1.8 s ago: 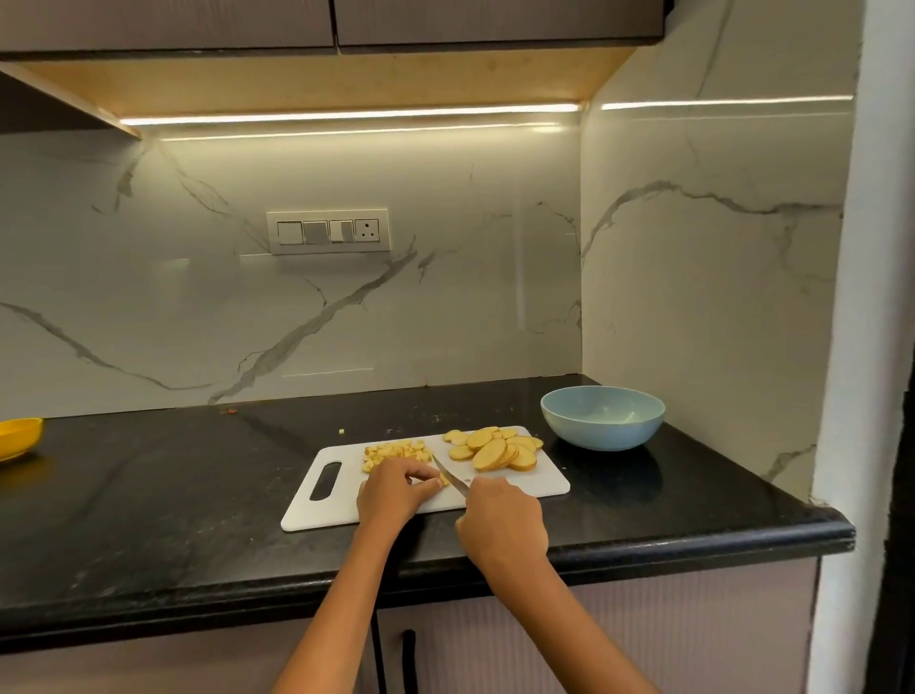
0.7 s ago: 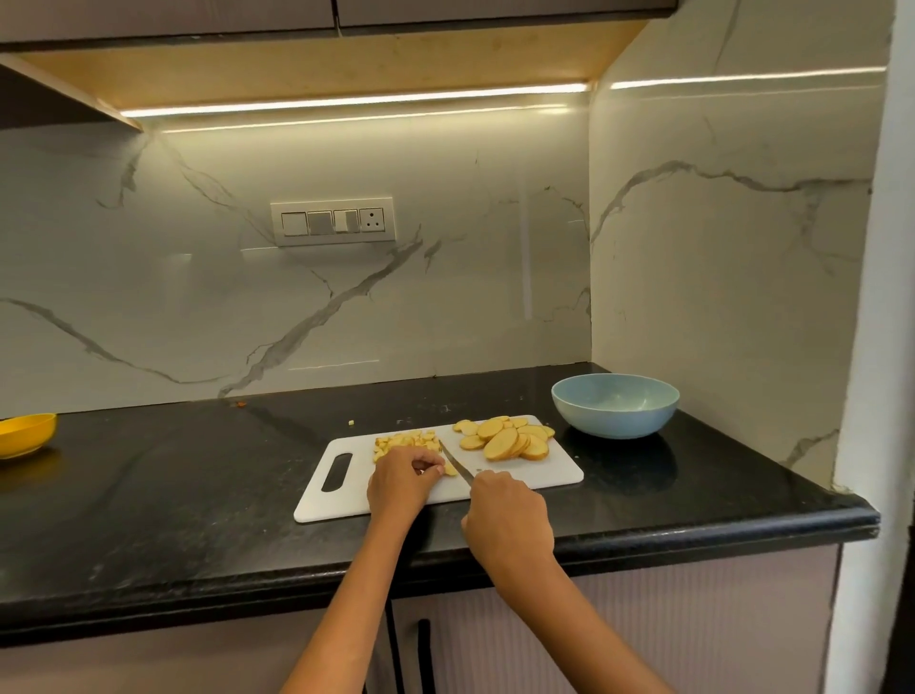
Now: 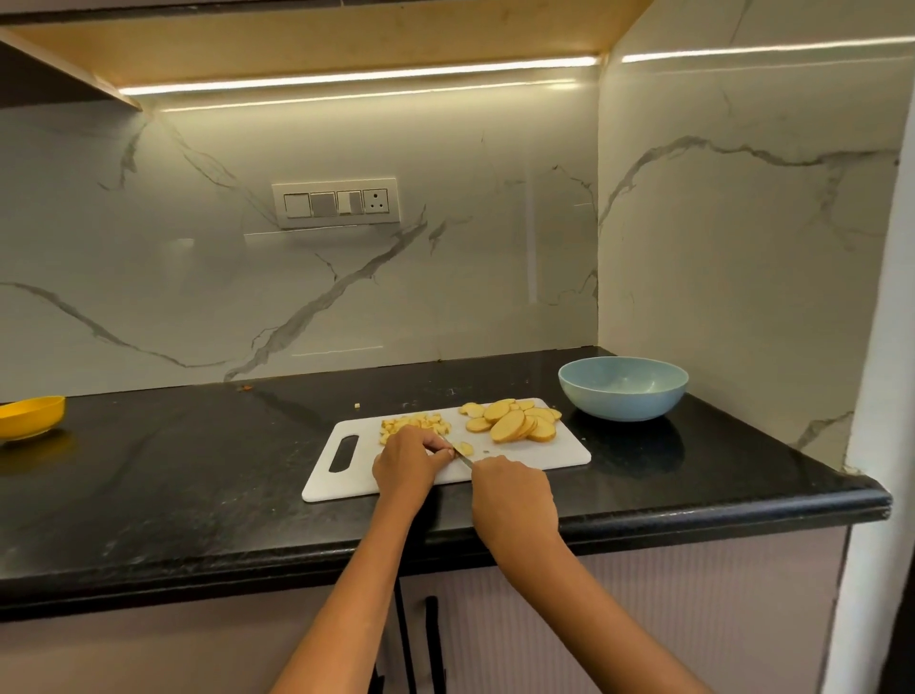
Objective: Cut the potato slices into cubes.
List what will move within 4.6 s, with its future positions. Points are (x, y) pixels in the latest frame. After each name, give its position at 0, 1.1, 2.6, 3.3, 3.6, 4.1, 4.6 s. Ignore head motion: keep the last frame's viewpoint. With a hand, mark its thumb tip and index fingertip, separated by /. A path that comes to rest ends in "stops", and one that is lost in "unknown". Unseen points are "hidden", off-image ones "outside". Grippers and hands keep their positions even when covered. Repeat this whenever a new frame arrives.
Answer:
small kitchen knife: (466, 459) (477, 421) (490, 381) (483, 446) (476, 451) (476, 456) (468, 456)
left hand: (449, 442)/(449, 446) (460, 453)/(461, 443) (405, 420)/(420, 420) (454, 451)/(453, 432) (456, 451)/(458, 440) (454, 452)/(458, 449) (455, 451)/(456, 451)
right hand: (481, 474)/(477, 461) (487, 433)/(493, 432) (501, 390)/(501, 392) (495, 463)/(497, 454) (486, 471)/(489, 460) (484, 471)/(487, 464) (482, 472)/(481, 463)

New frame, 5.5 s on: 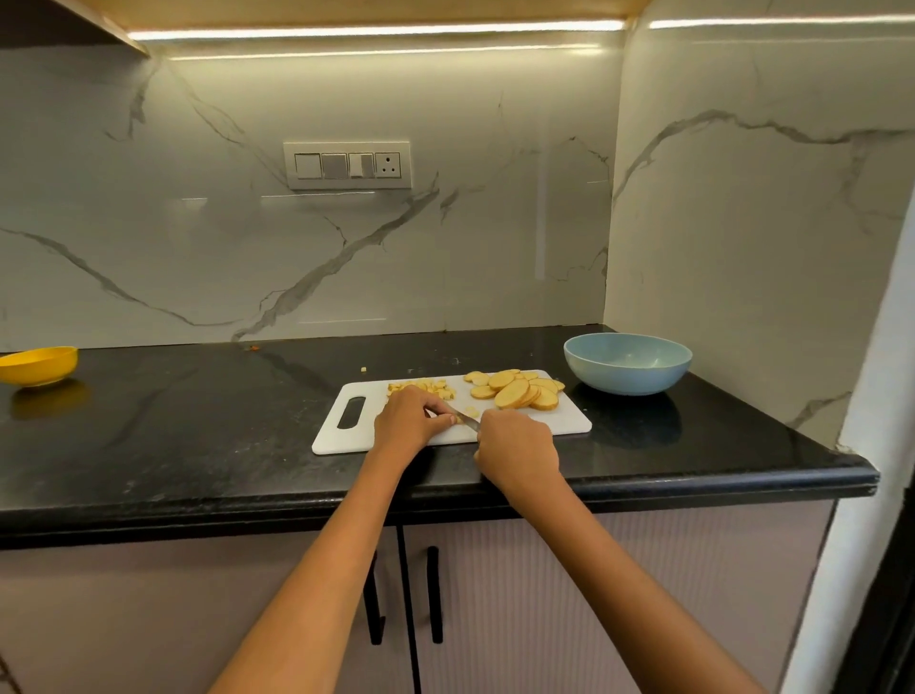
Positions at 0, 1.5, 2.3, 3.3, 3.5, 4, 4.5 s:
small kitchen knife: (469, 421) (489, 360) (477, 348) (497, 305) (495, 304) (499, 303) (503, 305)
round potato slice: (483, 392) (483, 392) (483, 392) (483, 392) (483, 392) (473, 387) (452, 369)
left hand: (452, 414)/(454, 416) (454, 407)/(459, 398) (479, 404)/(473, 403) (436, 369)/(444, 367) (490, 382)/(477, 346) (488, 387)/(476, 355) (463, 364)/(447, 345)
right hand: (480, 430)/(484, 423) (501, 375)/(498, 370) (491, 361)/(492, 341) (509, 321)/(510, 312) (507, 319)/(508, 310) (510, 319)/(512, 306) (513, 320)/(514, 315)

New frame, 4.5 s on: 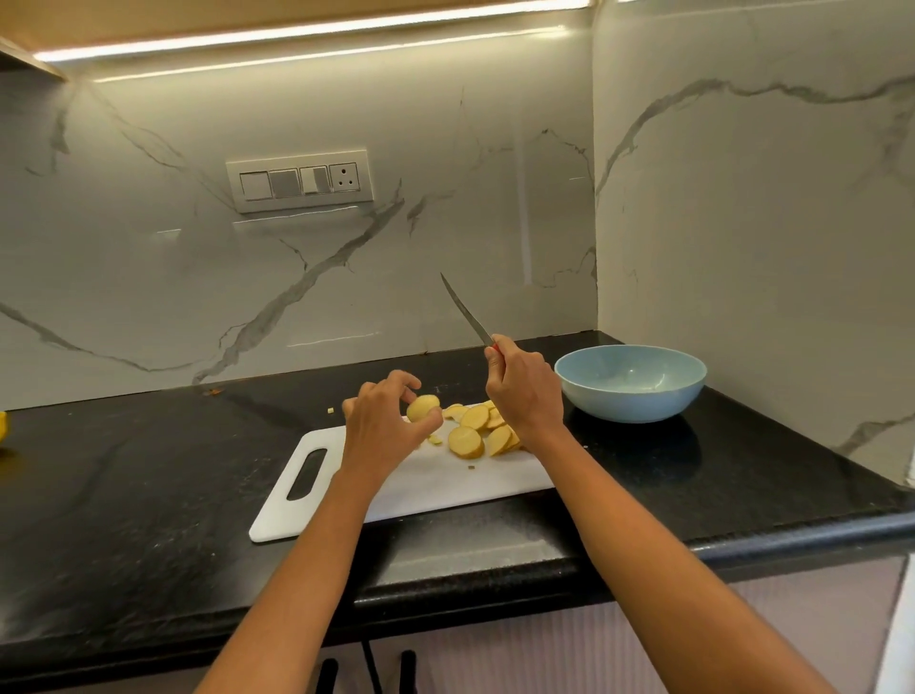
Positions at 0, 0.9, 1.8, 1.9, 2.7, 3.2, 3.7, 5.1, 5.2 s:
small kitchen knife: (478, 328) (483, 349) (452, 474) (454, 476) (441, 487) (452, 459) (444, 453) (439, 485) (440, 485)
round potato slice: (423, 409) (434, 468) stops
left hand: (436, 402)/(415, 380) (415, 429)/(424, 422) (437, 469)/(429, 463) (435, 470)/(429, 464) (435, 468)/(429, 466) (439, 472)/(425, 450) (416, 457)/(418, 448) (411, 469)/(407, 462) (411, 470)/(407, 462)
right hand: (490, 345)/(491, 337) (498, 364)/(496, 368) (471, 485)/(477, 482) (468, 494)/(476, 486) (458, 510)/(455, 492) (465, 480)/(471, 472) (461, 471)/(467, 470) (456, 506)/(461, 497) (454, 508)/(462, 496)

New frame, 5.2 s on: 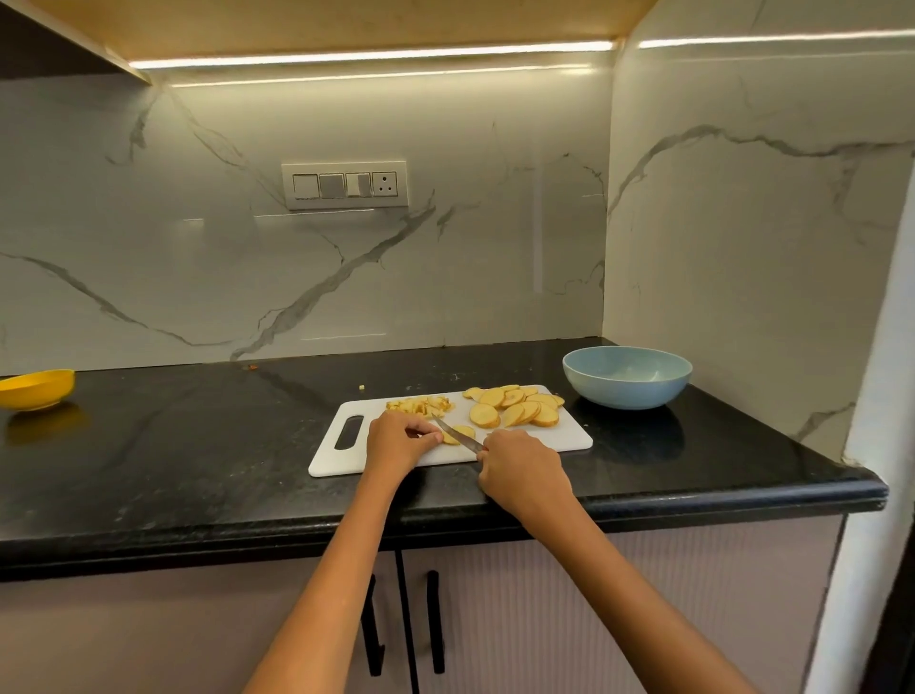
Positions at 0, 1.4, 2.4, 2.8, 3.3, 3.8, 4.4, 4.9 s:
small kitchen knife: (467, 441) (491, 395) (470, 441) (462, 440) (472, 437) (455, 441) stops
left hand: (440, 433)/(436, 427) (439, 437)/(469, 425) (446, 439)/(442, 426) (445, 438)/(443, 430) (428, 432)/(429, 425) (438, 437)/(434, 431) (429, 434)/(430, 428) (430, 437)/(426, 430)
right hand: (479, 458)/(484, 452) (503, 408)/(501, 417) (477, 455)/(483, 444) (480, 457)/(476, 446) (481, 458)/(487, 450) (467, 458)/(470, 445) (471, 457)/(470, 447) (470, 457)/(477, 458)

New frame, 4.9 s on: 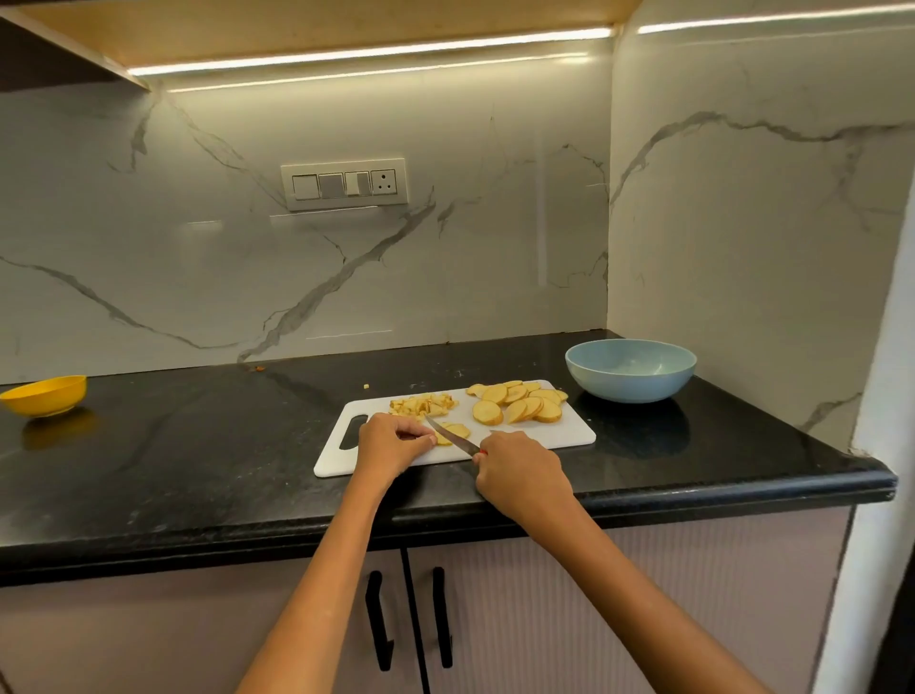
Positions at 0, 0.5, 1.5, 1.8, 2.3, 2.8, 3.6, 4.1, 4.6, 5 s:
small kitchen knife: (462, 444) (456, 444) (467, 340) (471, 320) (479, 317) (484, 316) (490, 316) (490, 338) (478, 402) (487, 428)
thick round potato slice: (488, 412) (488, 412) (488, 412) (488, 412) (488, 412) (488, 412) (470, 402) (464, 434) stops
left hand: (434, 435)/(430, 428) (434, 436)/(432, 430) (457, 406)/(453, 408) (424, 392)/(441, 394) (429, 407)/(443, 402) (440, 391)/(447, 389) (478, 415)/(476, 383) (472, 441)/(463, 400) (477, 434)/(457, 403) (477, 431)/(459, 415)
right hand: (473, 455)/(480, 456) (470, 454)/(472, 450) (480, 355)/(479, 350) (485, 333)/(484, 329) (491, 331)/(489, 327) (494, 330)/(495, 324) (499, 330)/(499, 324) (500, 352)/(499, 347) (494, 421)/(492, 411) (502, 450)/(505, 442)

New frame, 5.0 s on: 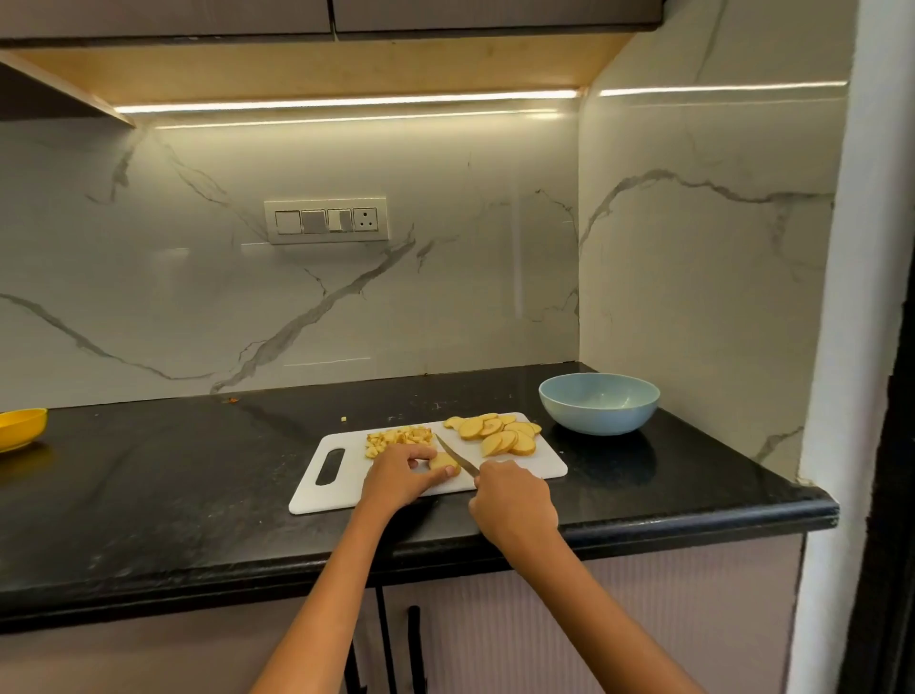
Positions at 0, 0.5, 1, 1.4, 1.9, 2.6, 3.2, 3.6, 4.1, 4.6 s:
small kitchen knife: (463, 462) (464, 466) (460, 466) (466, 461) (455, 467) (464, 458) (450, 466) (454, 472) (476, 423) (470, 439)
left hand: (453, 465)/(436, 448) (454, 466)/(437, 450) (456, 466)/(438, 452) (450, 463)/(436, 449) (447, 464)/(437, 454) (426, 454)/(427, 446) (435, 462)/(432, 462) (436, 462)/(433, 462) (431, 464)/(443, 445) (442, 464)/(450, 448)
right hand: (478, 484)/(480, 476) (476, 485)/(480, 478) (470, 491)/(475, 481) (474, 487)/(480, 481) (463, 488)/(472, 483) (475, 484)/(480, 479) (458, 483)/(469, 478) (471, 499)/(472, 487) (493, 452)/(492, 456) (483, 459)/(489, 467)

